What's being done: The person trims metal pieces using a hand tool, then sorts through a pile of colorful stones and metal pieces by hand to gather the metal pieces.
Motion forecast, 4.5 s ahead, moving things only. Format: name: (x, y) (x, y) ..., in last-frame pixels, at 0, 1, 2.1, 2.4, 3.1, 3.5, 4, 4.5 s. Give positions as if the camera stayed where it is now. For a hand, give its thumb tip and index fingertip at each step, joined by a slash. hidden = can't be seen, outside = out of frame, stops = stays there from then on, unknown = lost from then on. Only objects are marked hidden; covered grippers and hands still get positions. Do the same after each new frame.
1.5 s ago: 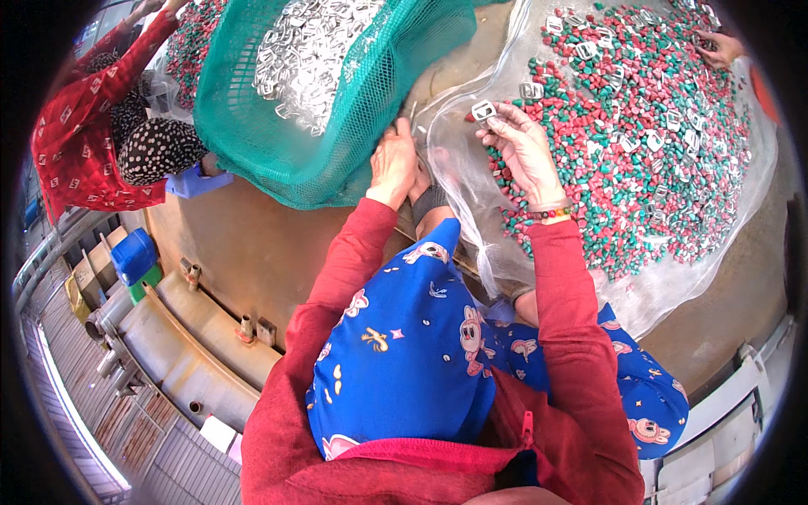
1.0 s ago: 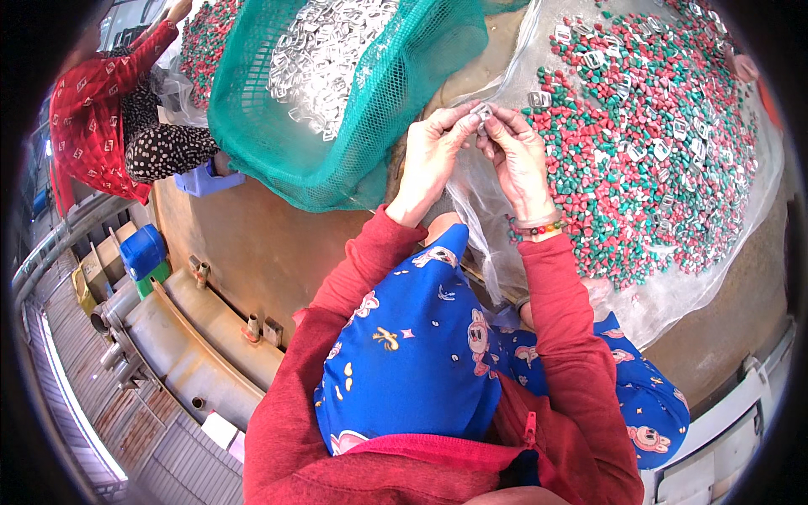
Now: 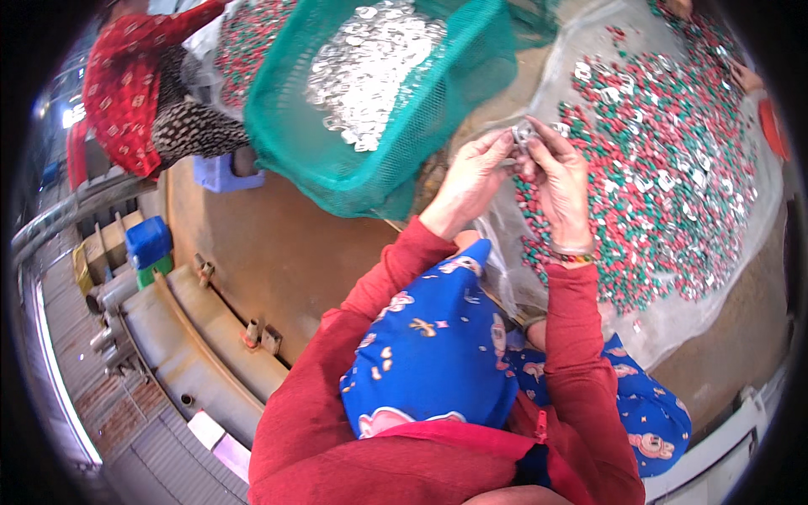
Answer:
silver metal buckle: (523, 133) (529, 136) (541, 137) (540, 135) (530, 132) (540, 148) (547, 138) (538, 154)
left hand: (507, 136)/(528, 135) (519, 139)/(526, 135) (526, 142)/(535, 127) (528, 139)/(533, 136) (528, 145)/(529, 136) (532, 155)/(537, 153) (540, 146)/(537, 144) (533, 146)/(538, 153)
right hand: (532, 141)/(528, 120) (536, 144)/(530, 126) (547, 140)/(542, 126) (544, 139)/(541, 126) (540, 137)/(537, 125) (550, 149)/(546, 139) (566, 144)/(559, 129) (533, 168)/(541, 137)

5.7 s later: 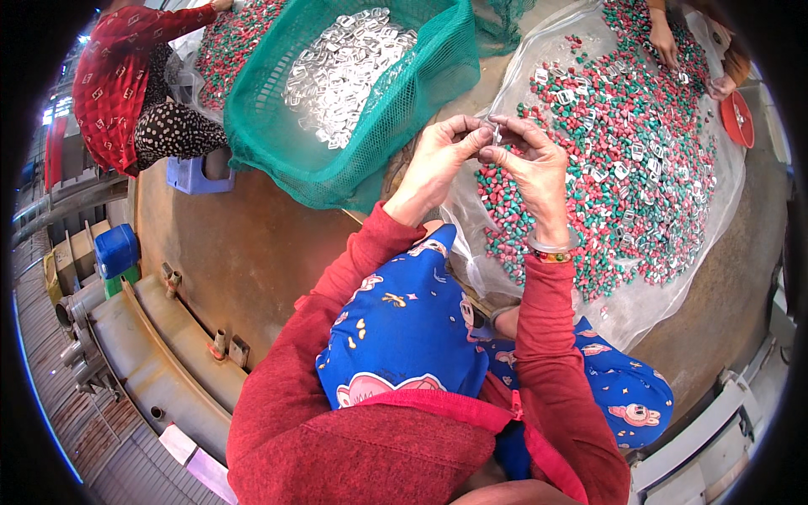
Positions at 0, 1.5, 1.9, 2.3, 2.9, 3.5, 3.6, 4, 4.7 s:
silver metal buckle: (495, 131) (491, 122) (488, 146) (463, 175) (492, 131) (495, 132) (495, 132) (490, 171) (486, 132)
left hand: (489, 131)/(493, 131) (480, 125)/(489, 116) (478, 146)/(483, 148) (478, 123)/(484, 129) (481, 139)/(490, 134) (487, 136)/(502, 123) (487, 136)/(501, 124) (482, 152)/(493, 153) (467, 115)/(491, 123)
right hand: (484, 150)/(492, 119) (502, 135)/(497, 115) (498, 150)/(494, 132) (484, 155)/(482, 139) (504, 138)/(506, 124) (508, 138)/(518, 125) (508, 138)/(522, 127) (507, 164)/(503, 149) (505, 137)/(502, 129)

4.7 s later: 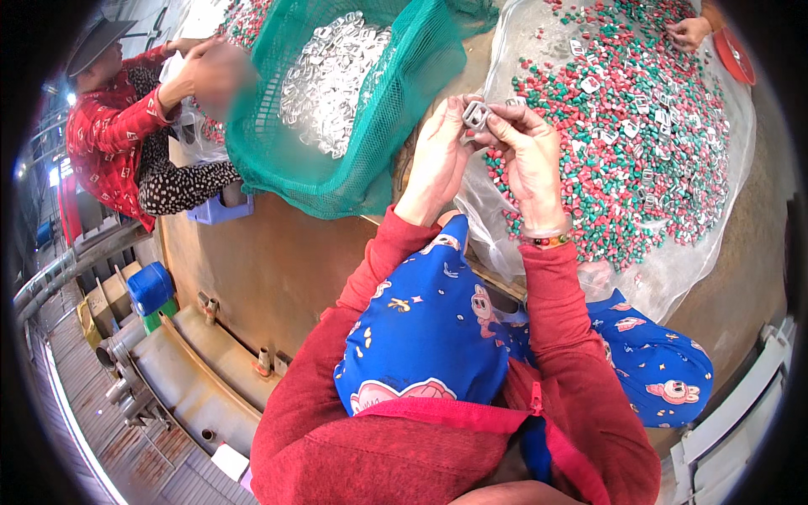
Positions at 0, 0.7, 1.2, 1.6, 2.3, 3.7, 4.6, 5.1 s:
silver metal buckle: (476, 115) (481, 107) (552, 102) hidden hidden hidden hidden hidden
silver metal buckle: (515, 104) (515, 104) (515, 104) (517, 100) (476, 131) (471, 150) (471, 132) (463, 124)
gray-handled pliers: hidden hidden hidden hidden hidden (460, 157) (453, 154) (438, 138)
left hand: (451, 101)/(480, 105) (480, 115)/(485, 99) (521, 175)/(522, 150) (513, 107)/(514, 92) (475, 133)/(466, 118) (460, 167)/(450, 164) (459, 156)/(442, 162) (462, 128)/(460, 134)
right hand: (497, 116)/(492, 108) (496, 113)/(495, 103) (565, 105)/(563, 95) outside (488, 132)/(483, 124) (476, 151)/(477, 146) (478, 136)/(478, 129) (472, 133)/(469, 124)

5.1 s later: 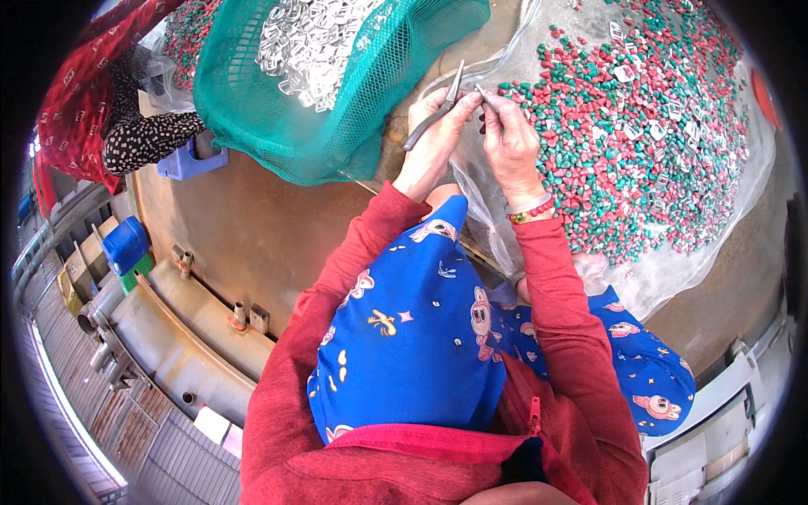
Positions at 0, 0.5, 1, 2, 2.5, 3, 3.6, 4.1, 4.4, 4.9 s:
silver metal buckle: (481, 93) (494, 100) (491, 130) (503, 130) (492, 102) (484, 106) (486, 108) (478, 97) (467, 85) (460, 84)
gray-handled pliers: (448, 105) (455, 106) (472, 120) (486, 129) (449, 112) (454, 113) (458, 112) (449, 112) (428, 104) (418, 108)
left hand: (479, 98)/(474, 104) (482, 110)/(470, 85) (490, 117)/(483, 102) (495, 139)/(483, 121) (477, 107)/(472, 105) (484, 110)/(480, 99) (484, 113)/(485, 102) (479, 106)/(479, 87) (462, 94)/(460, 75) (445, 97)/(452, 94)
right hand: (489, 105)/(488, 94) (500, 109)/(495, 93) (499, 117)/(483, 112) (510, 120)/(508, 105) (509, 109)/(500, 99) (488, 116)/(490, 100) (493, 117)/(493, 104) (486, 110)/(486, 90) (477, 100)/(472, 74) (468, 98)/(458, 77)

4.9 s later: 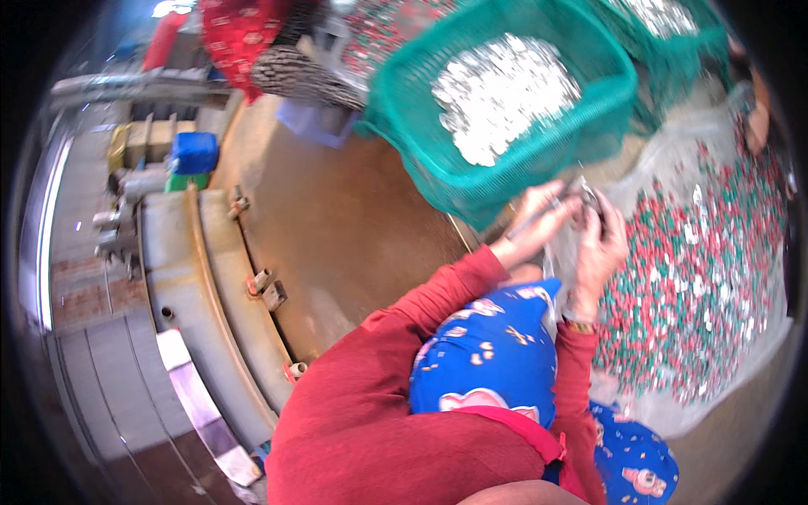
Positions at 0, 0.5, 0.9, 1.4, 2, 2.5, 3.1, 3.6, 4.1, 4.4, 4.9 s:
silver metal buckle: (590, 198) (615, 191) (604, 192) (607, 189) (611, 210) (613, 210) (612, 205) (614, 220) (619, 214) (615, 203) (600, 213)
gray-handled pliers: (557, 201) (579, 193) (575, 187) (584, 198) (582, 210) (585, 212) (582, 213) (598, 225) (590, 217) (587, 200) (571, 219)
left hand: (578, 202)/(582, 202) (618, 199)/(621, 193) (594, 188)/(600, 169) (610, 202)/(607, 187) (608, 223)/(610, 215) (610, 220)/(611, 207) (613, 219)/(610, 191) (614, 231)/(610, 200) (617, 231)/(619, 201) (606, 213)/(614, 193) (598, 219)/(603, 210)
right hand: (591, 210)/(592, 192) (621, 209)/(628, 192) (606, 206)/(611, 195) (621, 203)/(625, 189) (612, 224)/(616, 201) (613, 229)/(617, 205) (620, 226)/(628, 210) (608, 232)/(619, 218) (622, 227)/(631, 211) (613, 222)/(618, 204) (583, 256)/(580, 245)

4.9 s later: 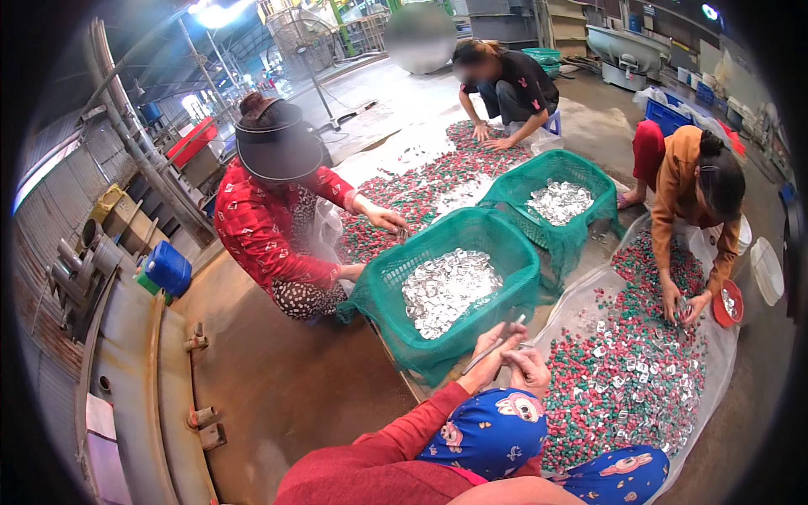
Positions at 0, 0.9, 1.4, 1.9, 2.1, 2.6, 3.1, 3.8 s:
silver metal buckle: (523, 342) (516, 365) (527, 347) (528, 353) (521, 356) (515, 375) (522, 373) (516, 364)
gray-handled pliers: (502, 338) (473, 356) (495, 355) (509, 355) (506, 358) (502, 377) (512, 373) (505, 357)
left hand: (519, 332)/(522, 329) (480, 356)/(481, 360) (502, 357)/(501, 353) (511, 361)/(507, 356) (506, 362)/(501, 358) (503, 380)/(495, 378) (510, 377)/(498, 375) (503, 361)/(514, 351)
right hand: (514, 357)/(510, 347) (521, 372)/(519, 359) (526, 353)/(531, 340) (527, 359)/(529, 344) (521, 355)/(520, 347) (519, 373)/(515, 370) (529, 368)/(521, 367) (518, 363)/(517, 357)

